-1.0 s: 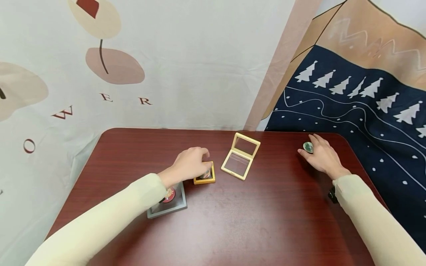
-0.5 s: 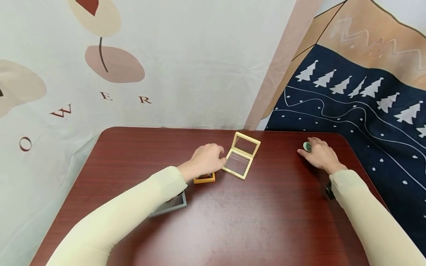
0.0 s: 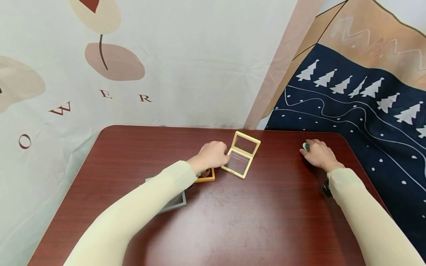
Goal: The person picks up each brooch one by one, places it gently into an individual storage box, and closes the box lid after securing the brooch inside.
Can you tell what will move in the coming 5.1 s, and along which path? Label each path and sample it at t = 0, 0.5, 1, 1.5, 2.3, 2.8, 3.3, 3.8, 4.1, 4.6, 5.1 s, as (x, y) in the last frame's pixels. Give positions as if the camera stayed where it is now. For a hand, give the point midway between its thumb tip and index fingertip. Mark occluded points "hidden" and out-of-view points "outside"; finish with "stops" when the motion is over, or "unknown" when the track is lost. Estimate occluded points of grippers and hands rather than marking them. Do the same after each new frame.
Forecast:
round green brooch: (306, 146) (306, 146) (309, 145) (314, 144) (309, 142) (303, 142) (292, 145) (279, 150) (271, 155) (257, 164) (247, 173)
pale yellow hinged storage box: (239, 158) (239, 158) (239, 158) (240, 160) (244, 165) (245, 168) stops
left hand: (219, 157) (217, 159) (219, 161) (219, 164) (224, 175) (225, 178) (226, 182) stops
right hand: (299, 145) (301, 145) (305, 144) (308, 142) (303, 140) (296, 139) (285, 144) (272, 149) (263, 154) (248, 164) (238, 174)

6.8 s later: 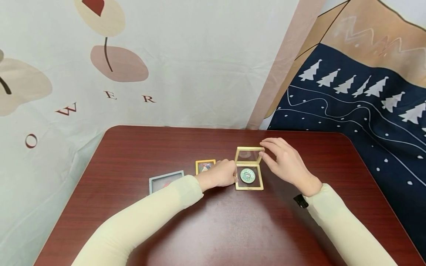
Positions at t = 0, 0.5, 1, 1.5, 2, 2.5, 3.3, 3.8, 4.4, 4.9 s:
right hand: (255, 149) (254, 149) (257, 154) (259, 163) (259, 169) (257, 179) (256, 186) (256, 189) stops

